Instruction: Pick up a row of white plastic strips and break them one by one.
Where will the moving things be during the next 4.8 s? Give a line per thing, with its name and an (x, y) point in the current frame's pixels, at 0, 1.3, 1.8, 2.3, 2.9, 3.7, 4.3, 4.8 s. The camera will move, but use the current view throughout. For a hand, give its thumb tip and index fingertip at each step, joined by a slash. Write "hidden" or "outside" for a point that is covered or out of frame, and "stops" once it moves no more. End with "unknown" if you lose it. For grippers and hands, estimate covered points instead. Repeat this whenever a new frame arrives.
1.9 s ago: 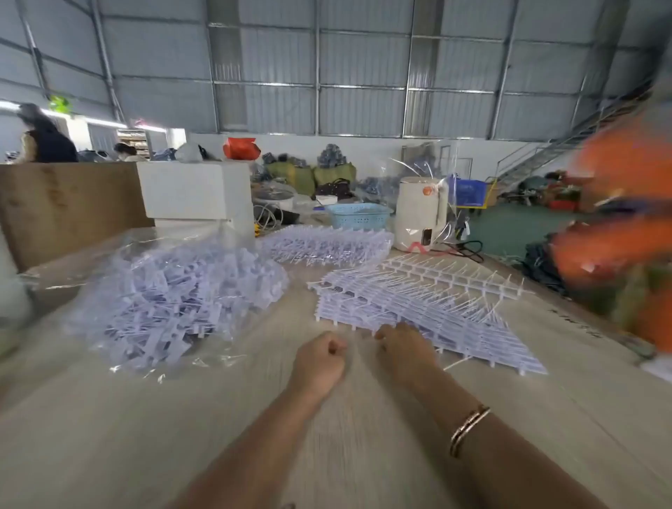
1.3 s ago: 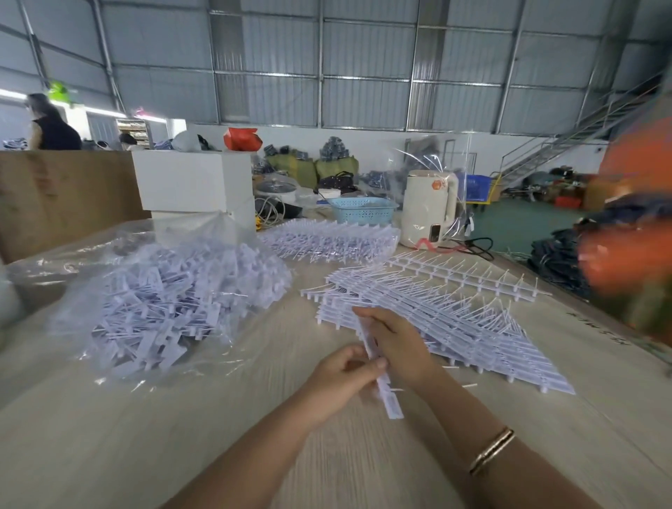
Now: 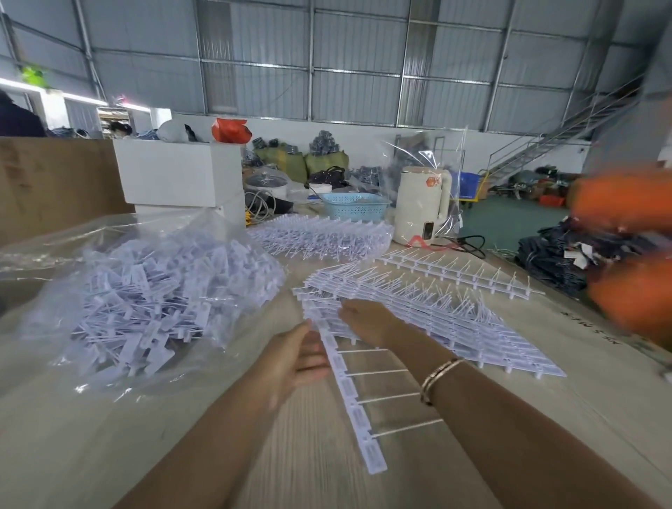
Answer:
row of white plastic tag ties: (342, 378) (297, 377) (354, 329) (370, 342) (349, 330) (415, 359) (423, 381) (426, 384)
left hand: (315, 319)/(330, 336) (325, 316)/(329, 334) (315, 347)/(313, 363) (284, 365)/(285, 375) (251, 348)/(255, 350) (296, 360)/(310, 347) (301, 355)/(298, 376) (311, 347)/(311, 367)
right hand: (343, 308)/(344, 316) (396, 280)/(353, 304) (441, 303)/(422, 295) (450, 294)/(457, 362) (449, 278)/(439, 353) (350, 343)/(349, 317) (319, 363)/(323, 363) (319, 367)/(320, 377)

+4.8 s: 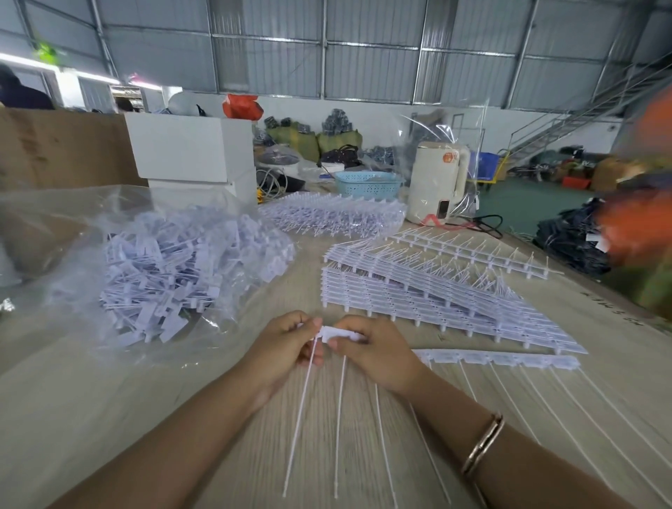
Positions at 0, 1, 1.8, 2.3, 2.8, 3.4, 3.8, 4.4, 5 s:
row of white plastic tag ties: (436, 357) (450, 359) (439, 359) (446, 360) (449, 359) (447, 363) (434, 363) (449, 362) (437, 355)
left hand: (320, 318)/(320, 337) (335, 337)/(333, 331) (337, 329)/(330, 340) (309, 309)/(307, 322) (322, 320)/(325, 335) (336, 328)/(330, 354) (327, 313)/(333, 334) (309, 315)/(299, 337) (337, 325)/(333, 343)
right hand: (329, 338)/(330, 347) (362, 331)/(340, 305) (337, 346)/(343, 355) (334, 332)/(339, 344) (355, 329)/(341, 311) (341, 346)/(350, 357) (331, 336)/(338, 345) (345, 323)/(344, 320) (342, 336)/(334, 309)

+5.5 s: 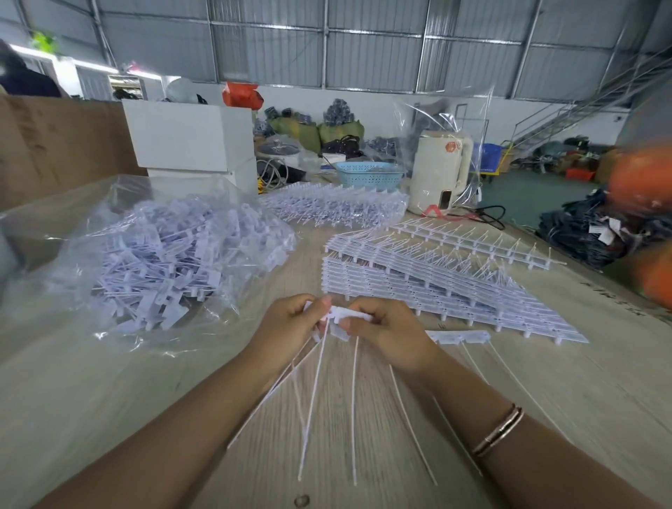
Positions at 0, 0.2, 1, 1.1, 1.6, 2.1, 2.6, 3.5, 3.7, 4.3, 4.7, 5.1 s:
row of white plastic tag ties: (428, 337) (426, 337) (434, 340) (433, 340) (402, 333) (386, 315) (413, 327) (379, 325) (371, 314) (392, 321) (380, 324) (371, 322)
left hand: (329, 296)/(333, 320) (327, 288)/(338, 305) (319, 300)/(313, 308) (312, 291)/(319, 309) (334, 317)/(330, 336) (332, 290)/(338, 315) (329, 298)/(319, 321) (339, 311)/(334, 332) (338, 297)/(340, 323) (335, 314)/(309, 323) (344, 308)/(340, 338) (345, 307)/(336, 334)
right hand: (338, 319)/(341, 329) (336, 306)/(339, 318) (354, 320)/(339, 295) (350, 321)/(338, 289) (346, 324)/(356, 337) (341, 299)/(342, 306) (357, 300)/(353, 304) (343, 324)/(345, 330) (342, 315)/(343, 318) (375, 312)/(347, 289) (348, 317)/(331, 287) (345, 324)/(345, 330)

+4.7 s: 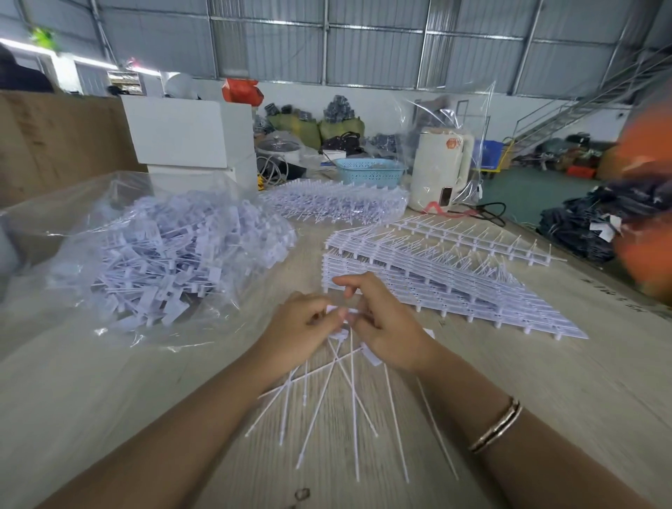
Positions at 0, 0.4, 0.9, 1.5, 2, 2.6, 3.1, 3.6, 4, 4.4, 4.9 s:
row of white plastic tag ties: (380, 320) (371, 318) (366, 304) (381, 321) (364, 311) (354, 304) (314, 294) (338, 317) (343, 317) (338, 306) (338, 302)
left hand: (345, 304)/(340, 333) (346, 302)/(336, 330) (335, 285)/(341, 306) (333, 300)/(316, 303) (335, 301)/(338, 319) (332, 288)/(340, 311) (320, 283)/(321, 316) (333, 291)/(329, 323) (341, 304)/(335, 326) (334, 292)/(340, 318) (335, 285)/(345, 308)
right hand: (349, 313)/(332, 283) (346, 319)/(346, 326) (343, 302)/(340, 306) (367, 315)/(339, 289) (347, 316)/(347, 317) (341, 308)/(335, 317) (384, 293)/(364, 289) (353, 318)/(340, 312) (341, 323)/(341, 335) (337, 311)/(327, 316) (334, 303)/(325, 315)

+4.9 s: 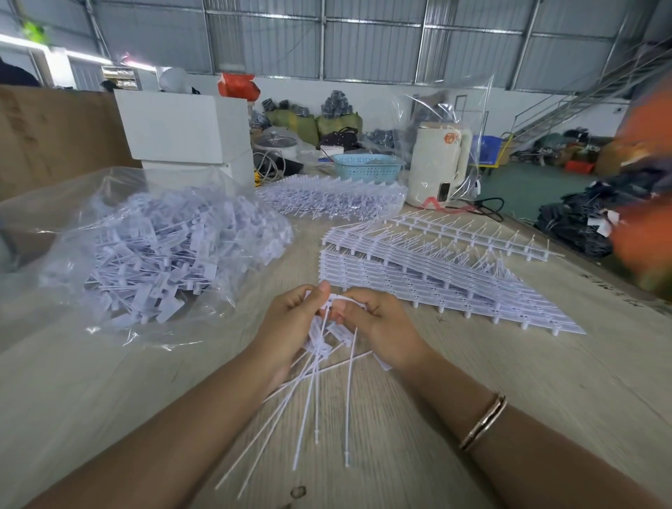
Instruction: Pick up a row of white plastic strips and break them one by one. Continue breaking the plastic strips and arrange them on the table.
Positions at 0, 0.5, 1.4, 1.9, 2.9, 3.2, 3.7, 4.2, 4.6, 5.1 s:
row of white plastic tag ties: hidden hidden hidden hidden (433, 264) (433, 264) (428, 261) (417, 242) (398, 258) (389, 264)
bunch of loose white tag ties: (317, 355) (317, 355) (317, 355) (312, 342) (267, 311) (266, 311) (255, 326) stops
left hand: (332, 281)/(341, 305) (314, 265)/(324, 291) (307, 282)/(272, 297) (336, 358)/(319, 322) (276, 314)/(261, 290) (298, 306)/(284, 292) (361, 328)/(366, 328) (386, 288)/(394, 291) (383, 249)/(388, 256) (370, 254)/(376, 260)
right hand: (331, 299)/(321, 312) (348, 281)/(339, 299) (373, 295)/(384, 324) (360, 338)/(358, 340) (360, 325)/(352, 328) (364, 316)/(352, 319) (398, 264)/(395, 258) (425, 243)/(418, 233) (401, 266)/(404, 266) (415, 264)/(406, 258)

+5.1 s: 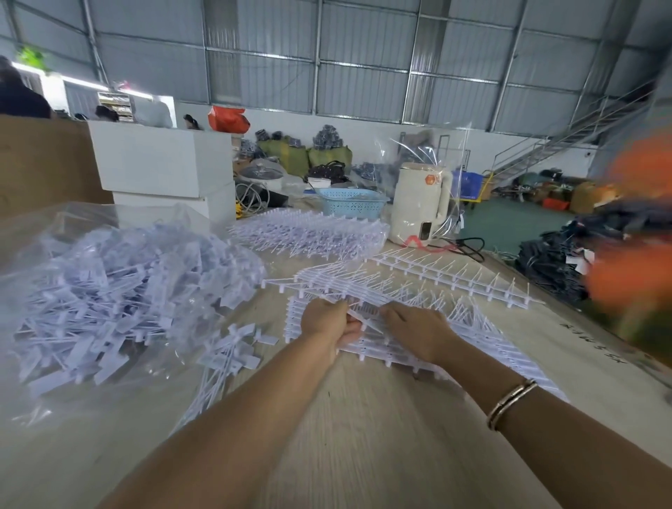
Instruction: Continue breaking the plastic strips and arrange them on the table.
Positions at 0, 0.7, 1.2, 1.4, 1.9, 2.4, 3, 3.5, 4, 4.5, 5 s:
row of white plastic tag ties: (362, 315) (254, 317) (200, 400) (198, 410) (134, 441) (127, 454) (120, 454) (139, 447) (141, 449) (127, 461) (133, 444)
single white plastic tag tie: hidden hidden hidden hidden hidden hidden (357, 417) (344, 420) (332, 442) stops
single white plastic tag tie: hidden hidden hidden hidden hidden hidden hidden hidden hidden (354, 415) (358, 429)
left hand: (344, 302)/(350, 309) (283, 289)/(288, 309) (256, 359)/(250, 384) (261, 371)/(248, 398) (311, 382)/(299, 398) (297, 363)/(299, 403) (289, 372)/(290, 403) (299, 395)/(317, 365) (300, 379)/(289, 414) (285, 346)/(285, 390) (281, 381)/(294, 371)
right hand: (391, 314)/(383, 305) (415, 247)/(397, 243) (421, 320)/(403, 326) (358, 359)/(353, 364) (314, 394)/(326, 407) (309, 378)/(306, 390) (338, 361)/(340, 379) (323, 363)/(312, 385) (303, 391)/(303, 394) (331, 350)/(327, 369) (333, 371)/(327, 367)

